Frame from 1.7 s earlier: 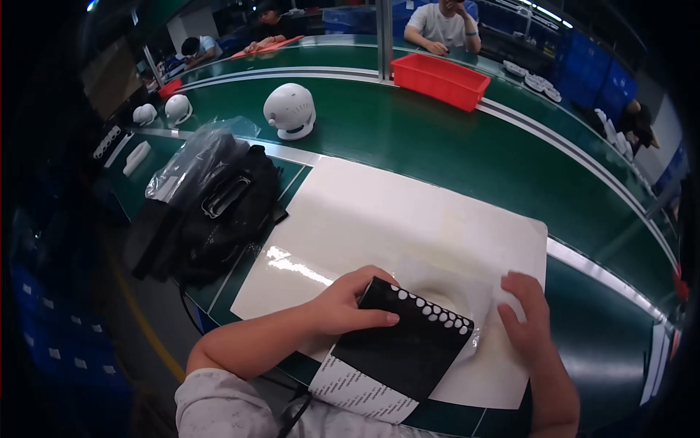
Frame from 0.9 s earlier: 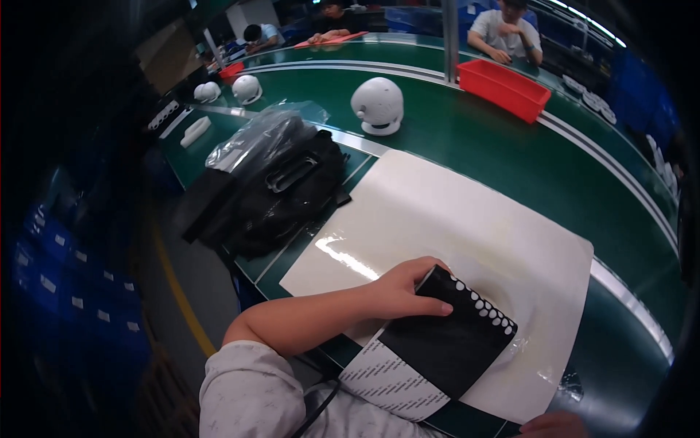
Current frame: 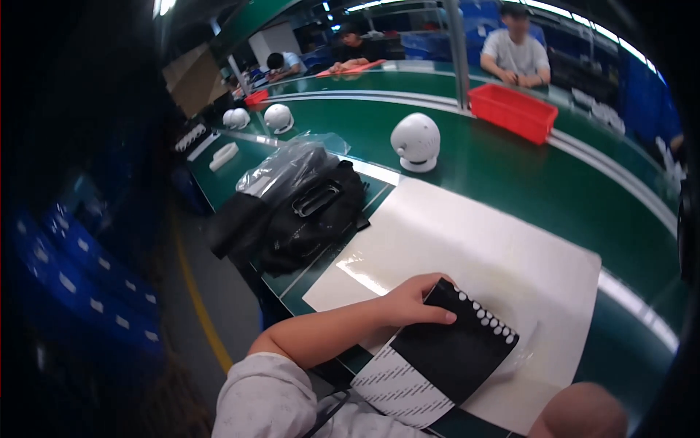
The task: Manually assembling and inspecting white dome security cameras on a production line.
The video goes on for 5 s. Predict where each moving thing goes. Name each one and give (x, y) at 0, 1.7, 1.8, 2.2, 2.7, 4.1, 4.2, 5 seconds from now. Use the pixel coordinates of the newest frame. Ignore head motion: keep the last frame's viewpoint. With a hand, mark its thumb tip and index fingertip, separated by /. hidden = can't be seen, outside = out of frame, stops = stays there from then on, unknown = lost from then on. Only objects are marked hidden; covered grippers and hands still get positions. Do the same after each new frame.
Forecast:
black sheet of adhesive rubber pads: (443, 350) (450, 357) (449, 357) (449, 357) (447, 355) (451, 373) (445, 397) (446, 393)
white dome security camera: (416, 141) (416, 141) (416, 141) (416, 141) (416, 141) (532, 274) (519, 310) (502, 326)
left hand: (448, 321)/(458, 299) (451, 325)/(457, 306) (451, 325)/(457, 306) (450, 326)/(456, 307) (453, 325)/(458, 303) (436, 365)/(445, 350) (425, 386)/(438, 377) (429, 383)/(436, 375)

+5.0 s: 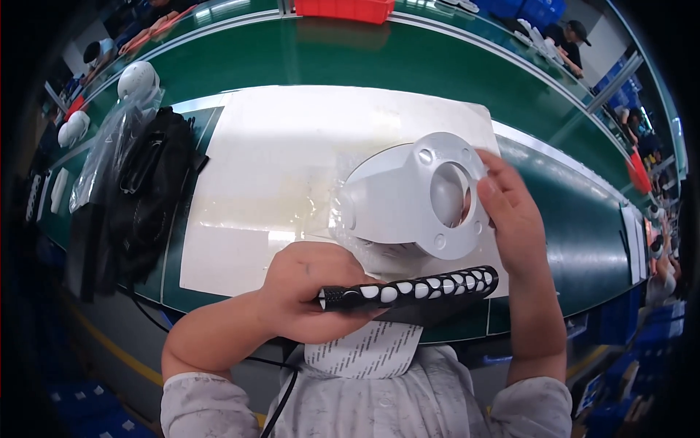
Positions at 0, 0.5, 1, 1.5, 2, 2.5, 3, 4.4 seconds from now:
black sheet of adhesive rubber pads: (402, 307) (385, 299) (388, 296) (386, 294) (377, 287) (414, 316) (414, 311) (413, 290)
small round black rubber pad: hidden hidden hidden hidden (388, 280) (495, 148) (465, 162) hidden
small round black rubber pad: hidden hidden hidden hidden hidden (505, 113) (454, 120) (432, 157)
small round black rubber pad: hidden hidden (446, 310) (446, 290) (425, 364) (565, 63) (507, 71) (450, 241)
left hand: (372, 306)/(375, 292) (374, 306)/(368, 297) (381, 302)/(363, 302) (384, 298)/(373, 297) (384, 296)/(370, 296) (378, 325)/(380, 311) (368, 316)/(383, 298) (389, 291)/(384, 277)
right hand: (487, 176)/(474, 149) (429, 291)/(431, 286) (435, 308)/(438, 317) (425, 306)/(432, 308) (390, 344)/(386, 376) (503, 162)/(552, 79) (480, 164)/(501, 73) (452, 248)/(467, 236)

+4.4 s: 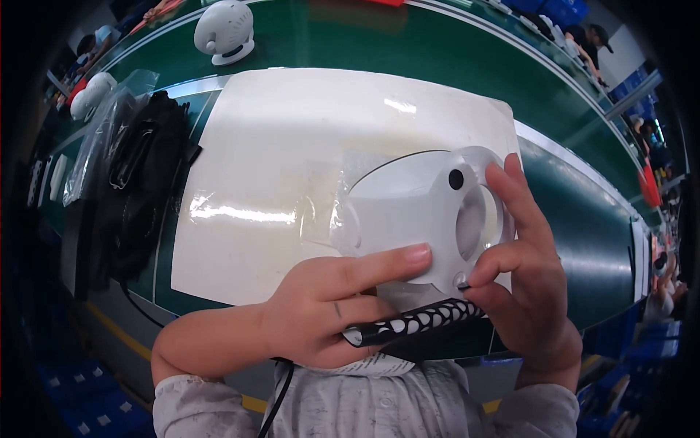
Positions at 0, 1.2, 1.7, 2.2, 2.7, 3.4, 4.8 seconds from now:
black sheet of adhesive rubber pads: (413, 331) (398, 331) (414, 328) (413, 328) (411, 327) (409, 320) (416, 355)
white dome security camera: (427, 221) (425, 224) (433, 223) (431, 224) (434, 224) (490, 93) (577, 104)
white dome security camera: (224, 32) (224, 32) (224, 32) (224, 32) (224, 32) (224, 32) (459, 188)
small round black rubber pad: hidden (502, 182) (501, 179) (500, 181) (499, 180) (517, 63) hidden
small round black rubber pad: (456, 178) (464, 181) (454, 180) (451, 182) (448, 180) (472, 64) hidden
small round black rubber pad: (464, 287) (460, 278) (453, 283) (450, 286) (447, 285) (482, 126) hidden
left hand: (387, 328)/(383, 314) (383, 323)/(394, 306) (389, 318)/(400, 302) (387, 315)/(392, 308) (385, 318)/(387, 306) (384, 326)/(372, 313) (376, 358)/(384, 343)
right hand: (464, 299)/(484, 281) (431, 332)/(449, 331) (494, 273)/(503, 264) (498, 276)/(504, 260) (500, 275)/(509, 250) (523, 121)/(518, 107) (566, 136)/(537, 131)

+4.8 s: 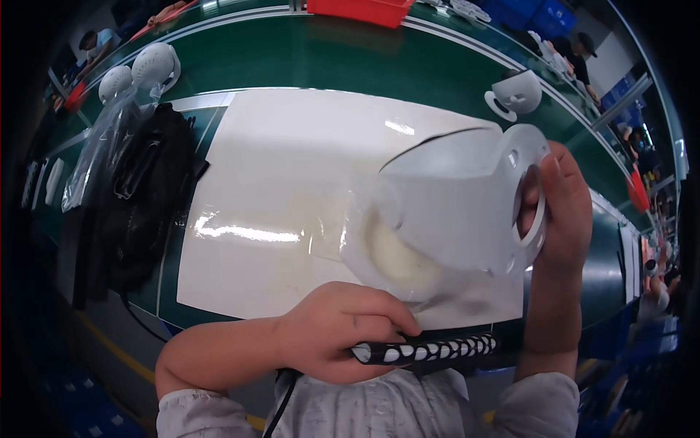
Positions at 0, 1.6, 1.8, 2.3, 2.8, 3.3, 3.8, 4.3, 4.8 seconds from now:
black sheet of adhesive rubber pads: (427, 353) (415, 326) (417, 325) (420, 326) (428, 332) (423, 318) (419, 311) (424, 318) (426, 317)
white dome security camera: (465, 199) (429, 222) (429, 222) (429, 222) (426, 224) (425, 231) (418, 227) (419, 231) (429, 227)
small round black rubber pad: hidden hidden hidden (452, 333) (483, 181) (477, 181) (474, 184) (480, 182) (487, 180)
small round black rubber pad: hidden hidden hidden hidden (492, 131) (467, 137) (450, 188) (442, 197) (450, 192)
small round black rubber pad: hidden hidden hidden (482, 377) (529, 94) (515, 91) (495, 103) (469, 119) (484, 254)
left hand: (389, 359)/(397, 344) (387, 329)/(371, 326) (385, 330)/(366, 326) (396, 333)/(375, 331) (389, 339)/(399, 324) (390, 314)/(396, 306) (379, 316)/(401, 300) (378, 326)/(412, 299) (384, 319)/(399, 307)
right hand: (548, 152)/(523, 149) (470, 317)/(488, 310) (465, 326)/(484, 319) (438, 349)/(471, 377) (503, 195)/(538, 99) (489, 179)/(505, 93) (475, 195)/(512, 101) (460, 200)/(478, 114) (473, 256)/(484, 241)

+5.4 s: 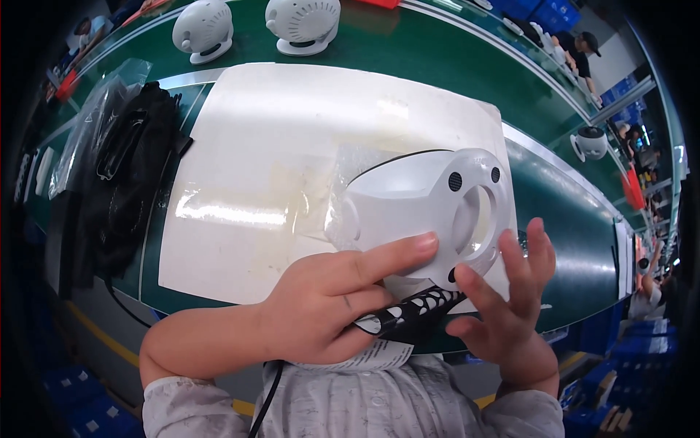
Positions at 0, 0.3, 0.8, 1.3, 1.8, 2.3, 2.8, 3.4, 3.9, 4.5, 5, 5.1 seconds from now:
black sheet of adhesive rubber pads: (410, 318) (398, 316) (403, 317) (416, 312) (406, 314) (410, 313) (387, 318) (353, 301) (316, 298) (266, 297) (251, 275) (248, 274)
white dome security camera: (424, 217) (423, 210) (427, 214) (434, 212) (432, 212) (439, 214) (515, 82) (519, 89) stops
white dome security camera: (303, 21) (303, 21) (303, 21) (303, 21) (303, 21) (303, 21) (303, 21) (420, 26) (398, 33) (262, 174) stops
small round black rubber pad: (455, 182) (450, 176) (448, 177) (439, 178) (433, 180) (433, 182) hidden hidden hidden hidden hidden hidden
small round black rubber pad: (453, 275) (451, 271) (450, 273) (445, 273) (438, 275) (436, 277) hidden hidden hidden hidden hidden hidden
left hand: (373, 313)/(383, 302) (375, 312)/(388, 300) (377, 311)/(388, 299) (376, 309)/(389, 297) (375, 301)/(390, 288) (371, 302)/(388, 287) (330, 314)/(343, 300) (302, 297)/(314, 282) (282, 296)/(286, 277) (236, 296)/(236, 276) (227, 275)/(215, 258) (226, 274)/(210, 260)
right hand: (447, 319)/(457, 273) (419, 327)/(425, 309) (420, 319)/(422, 317) (420, 322)/(428, 314) (485, 261)/(490, 246) (500, 267)/(509, 221) (490, 113)/(497, 102) (408, 73)/(412, 74) (406, 52)/(414, 39) (348, 250)/(388, 173) (292, 295)/(332, 241) (290, 291)/(339, 231)

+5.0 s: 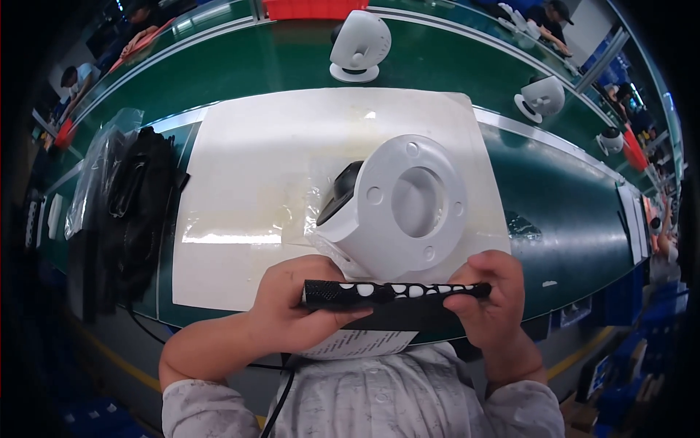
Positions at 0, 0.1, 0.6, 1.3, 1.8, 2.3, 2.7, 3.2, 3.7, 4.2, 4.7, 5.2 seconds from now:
black sheet of adhesive rubber pads: (394, 307) (391, 306) (365, 294) (341, 288) (340, 282) (326, 276) (317, 274) (306, 262) (297, 256) (295, 252) (281, 247) (288, 242)
white dome security camera: (392, 208) (392, 208) (392, 208) (346, 195) (340, 197) (332, 194) (331, 188) (324, 183) (312, 177) (310, 174) (298, 168) (301, 169)
small round black rubber pad: hidden hidden hidden (362, 127) (317, 111) (340, 123) (353, 130) (335, 121) (320, 117) (326, 118) (310, 111) (316, 117)
small round black rubber pad: hidden hidden hidden (372, 86) (360, 127) (296, 167) (327, 178) (310, 166) (296, 160) (302, 161) (290, 151) (291, 157)
small round black rubber pad: hidden hidden hidden hidden hidden (307, 96) (326, 152) (348, 213) (333, 202) (328, 202) (320, 193) (325, 198)
left hand: (356, 312)/(343, 299) (351, 311)/(335, 302) (333, 301)/(316, 300) (308, 295)/(314, 276) (308, 282)/(315, 268) (296, 278)/(304, 261) (286, 277)/(296, 258) (280, 263)/(286, 244) (272, 255)/(275, 241) (270, 249)/(272, 237) (260, 250)/(262, 229) (259, 247)/(265, 225)
right hand: (437, 314)/(473, 259) (441, 310)/(473, 250) (427, 297)/(442, 296) (383, 142)/(396, 43) (371, 163)/(319, 84) (317, 169)/(300, 86) (334, 199)/(321, 163) (351, 214)/(350, 208) (330, 208)/(336, 194) (327, 216)/(333, 193) (296, 233)/(306, 201) (346, 161)/(348, 154)

